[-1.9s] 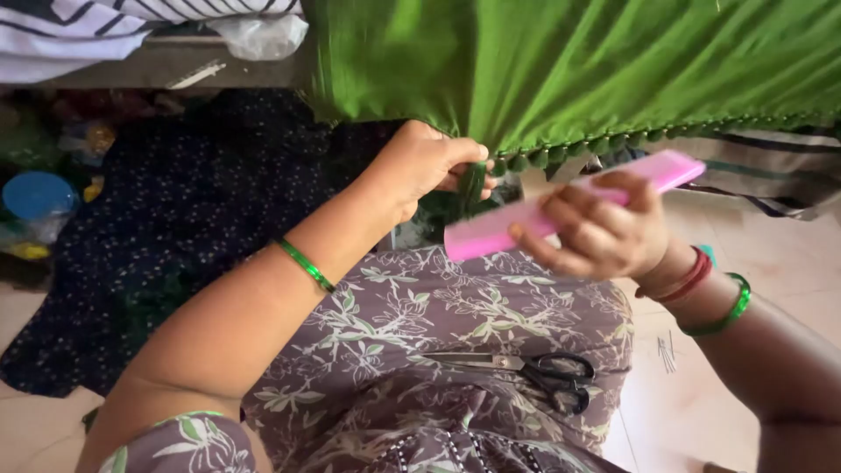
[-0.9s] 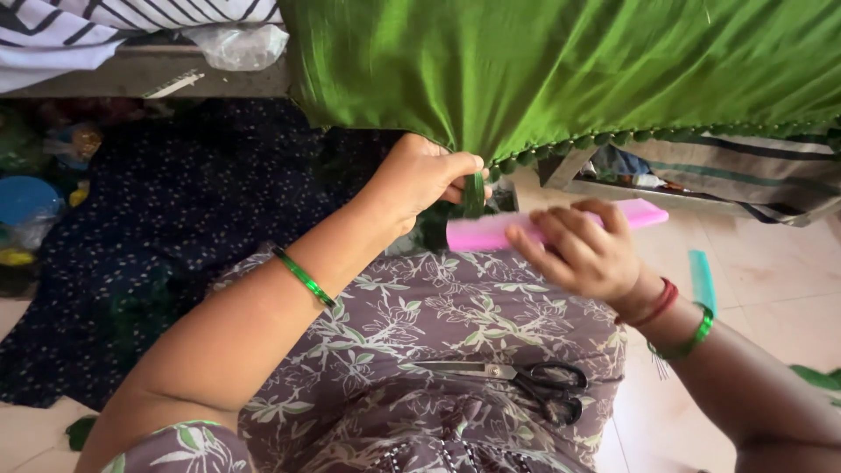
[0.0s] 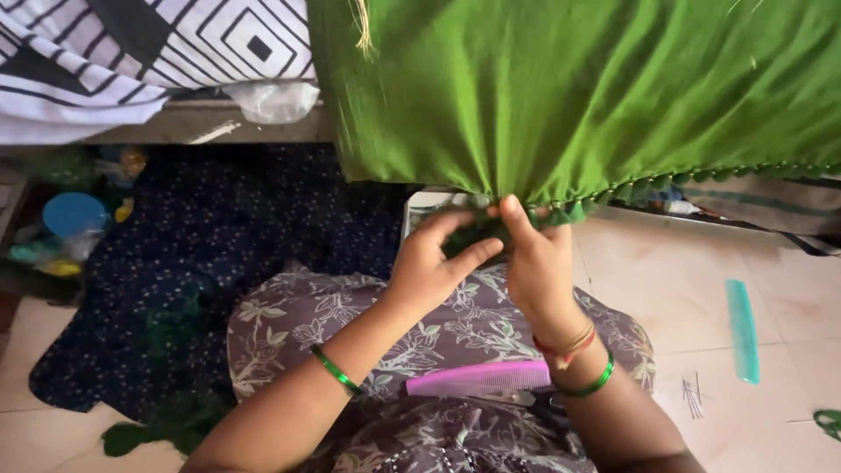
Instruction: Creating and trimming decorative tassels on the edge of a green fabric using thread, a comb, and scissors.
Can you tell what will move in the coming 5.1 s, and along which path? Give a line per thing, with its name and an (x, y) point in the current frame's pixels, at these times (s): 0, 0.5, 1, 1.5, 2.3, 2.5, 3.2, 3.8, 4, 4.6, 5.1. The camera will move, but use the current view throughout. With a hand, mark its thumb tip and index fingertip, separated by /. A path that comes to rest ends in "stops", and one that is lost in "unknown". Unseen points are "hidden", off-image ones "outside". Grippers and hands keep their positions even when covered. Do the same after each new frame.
green thread bundle with needle: (470, 236) (500, 233) (518, 239) (510, 237) (516, 234) (514, 237) (513, 254) (503, 241) (502, 240) (499, 252) (491, 242)
gold thread strand: hidden hidden (779, 8) (779, 8) hidden hidden (508, 289) (510, 275) (509, 276) (525, 258) (472, 218)
left hand: (496, 242)/(484, 216) (511, 235)/(501, 224) (506, 234)/(514, 241) (515, 222)/(511, 223) (499, 212)/(511, 213) (502, 215)/(514, 214) (510, 230)/(524, 233) (493, 218)/(508, 219) (494, 215)/(508, 218) (503, 232)/(507, 239) (493, 229)/(495, 228)
right hand: (512, 200)/(511, 194) (538, 201)/(511, 197) (511, 247)/(495, 256) (723, 97)/(779, 62) (807, 323)/(792, 271) (726, 310)/(721, 291) (506, 294)/(524, 254) (540, 290)/(533, 281) (541, 292)/(537, 284) (557, 274)/(545, 256) (480, 218)/(471, 213)

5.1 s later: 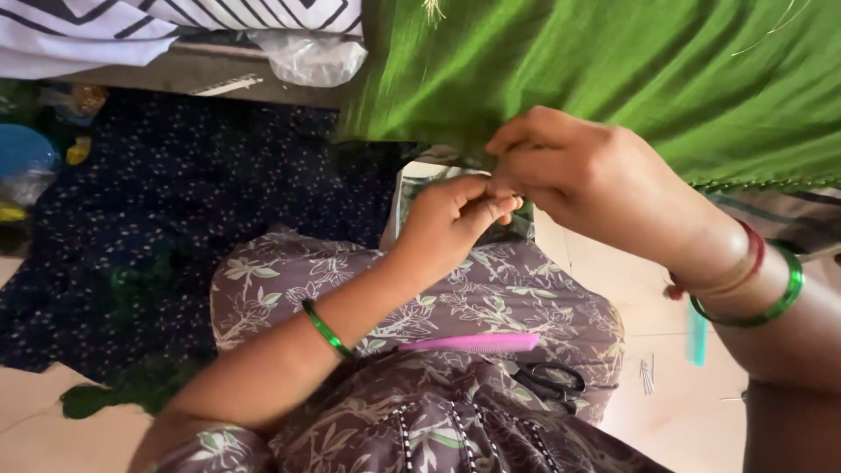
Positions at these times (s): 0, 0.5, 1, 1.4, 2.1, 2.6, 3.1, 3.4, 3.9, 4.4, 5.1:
green thread bundle with needle: (506, 217) (514, 213) (504, 216) (503, 208) (500, 205) (500, 205) (511, 203) (492, 208) (497, 203) stops
gold thread strand: (499, 188) (504, 181) (515, 206) (498, 189) (513, 198) (481, 169) (515, 195) (509, 190) (504, 193) (502, 185) (515, 203)
left hand: (510, 203)/(511, 203) (504, 200)/(508, 186) (492, 214)/(494, 203) (494, 203)/(490, 194) (485, 207)/(489, 193) (493, 186)/(499, 176) (505, 207)/(503, 196) (502, 208)/(492, 199) (499, 204)/(492, 199) (493, 190)/(484, 185) (505, 210)/(504, 197)
right hand: (509, 188)/(500, 182) (505, 166)/(500, 164) (541, 219)/(538, 206) (524, 190)/(506, 181) (560, 212)/(539, 203) (501, 174)/(489, 159) (532, 188)/(534, 189) (523, 191)/(514, 190) (515, 193)/(511, 194) (512, 189)/(518, 190) (536, 220)/(529, 208)

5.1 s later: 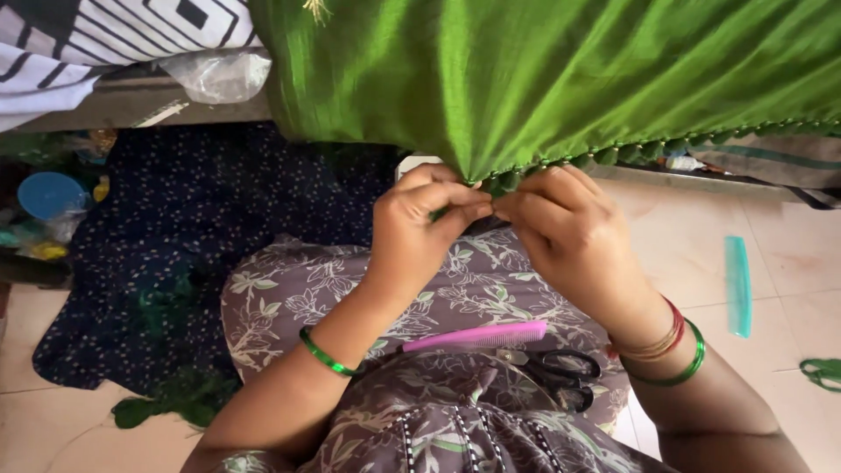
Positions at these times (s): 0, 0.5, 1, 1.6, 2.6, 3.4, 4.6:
green thread bundle with needle: (478, 197) (477, 211) (474, 214) (491, 212) (483, 222) stops
gold thread strand: (490, 201) (479, 197) (472, 194) (486, 202) (488, 201) (494, 196) (496, 196)
left hand: (485, 208)/(481, 195) (473, 209)/(473, 206) (469, 203)/(459, 202) (471, 231)/(475, 224) (466, 212)/(470, 197) (487, 201)/(482, 202) (487, 202)/(483, 199)
right hand: (515, 217)/(505, 206) (488, 197)/(477, 152) (489, 193)/(486, 182) (511, 166)/(507, 164) (511, 208)/(512, 197) (503, 216)/(503, 203) (506, 210)/(506, 190)

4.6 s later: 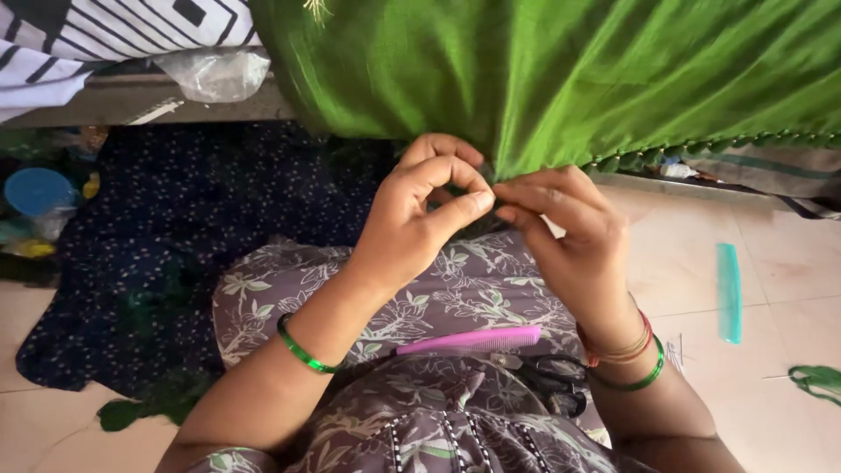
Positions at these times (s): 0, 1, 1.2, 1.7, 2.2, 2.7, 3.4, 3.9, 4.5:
black-handled scissors: (516, 364) (516, 364) (516, 364) (516, 364) (581, 384) (590, 315) (584, 261) (607, 204) (553, 180)
green thread bundle with needle: (484, 221) (484, 221) (484, 221) (484, 221) (478, 146) (458, 164) (440, 167) (467, 155) (470, 169)
gold thread strand: (494, 194) (491, 201) (487, 191) (469, 163) (476, 144) (458, 150) hidden hidden hidden
left hand: (485, 200)/(481, 197) (463, 182)/(456, 187) (462, 208)/(455, 210) (461, 184)/(454, 184) (470, 153)/(467, 158) (448, 158)/(441, 165) (442, 126)/(432, 103) (468, 155)/(478, 158) (471, 161)/(478, 164)
right hand: (505, 209)/(504, 189) (516, 199)/(527, 204) (506, 217)/(507, 216) (540, 341)/(536, 331) (626, 430)/(619, 401) (609, 392)/(618, 378) (603, 320)/(609, 309) (627, 272)/(661, 240) (582, 251)/(623, 207)

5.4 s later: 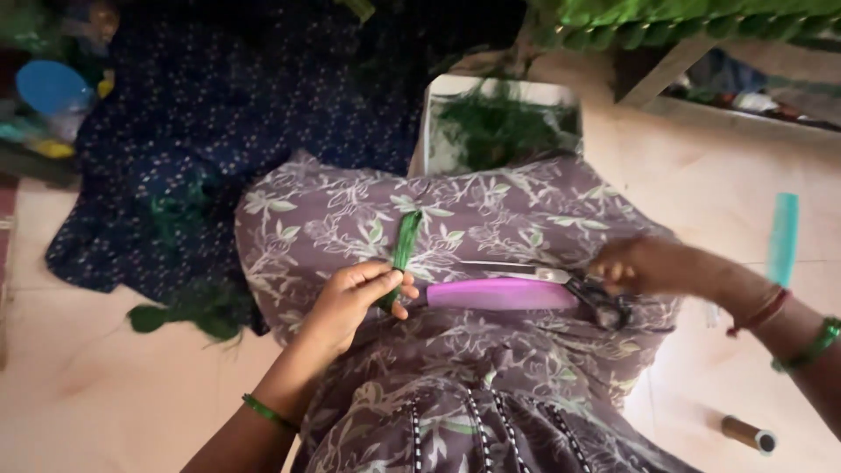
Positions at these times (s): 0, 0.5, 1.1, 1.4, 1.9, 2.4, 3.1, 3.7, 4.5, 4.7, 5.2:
black-handled scissors: (560, 277) (596, 304) stops
green thread bundle with needle: (402, 252) (425, 201) (613, 187) (650, 211) (551, 167) (540, 165) (537, 168) (618, 158) (592, 153) (583, 159) (742, 11)
left hand: (395, 275)/(410, 282) (381, 208)/(397, 209) (630, 221)/(639, 141) (557, 245)/(529, 242) (561, 107)/(561, 114) (553, 125)/(556, 125) (578, 101)/(581, 152) (594, 114)/(591, 147) (586, 104)/(600, 131) (585, 87)/(602, 101) (555, 94)/(564, 118)
right hand: (605, 295)/(577, 275) (490, 187)/(469, 185) (636, 191)/(647, 173) outside (577, 157)/(575, 152) (581, 144)/(567, 138) (576, 142)/(591, 129) (659, 119)/(670, 119) (691, 80)/(696, 88) (698, 59)/(721, 65) unknown

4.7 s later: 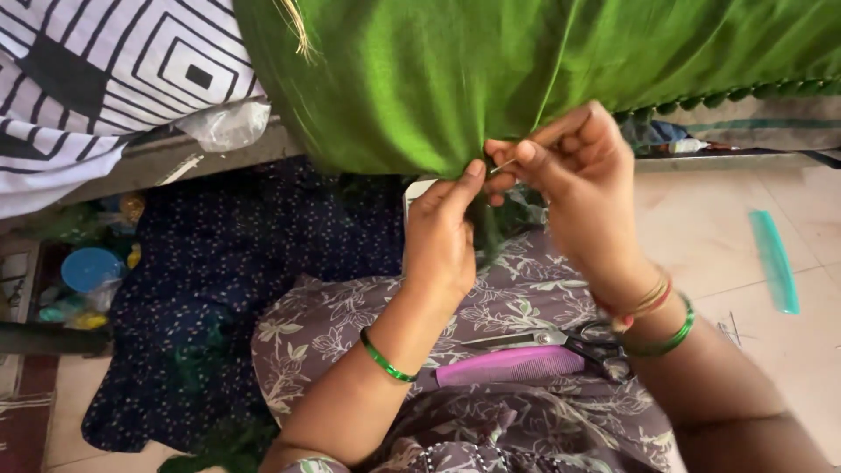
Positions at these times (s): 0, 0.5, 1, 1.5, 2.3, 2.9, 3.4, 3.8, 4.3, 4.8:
pink comb: (510, 367) (510, 367) (510, 367) (510, 367) (497, 354) (569, 157) (550, 205) (544, 182) (522, 179) (522, 288)
green thread bundle with needle: (486, 221) (562, 94) (591, 229) (460, 234) (470, 234) (477, 234) (463, 201) (449, 200) (457, 226) (450, 206)
left hand: (478, 167)/(496, 173) (458, 177)/(471, 192) (472, 201)/(470, 190) (457, 192)/(471, 190) unknown

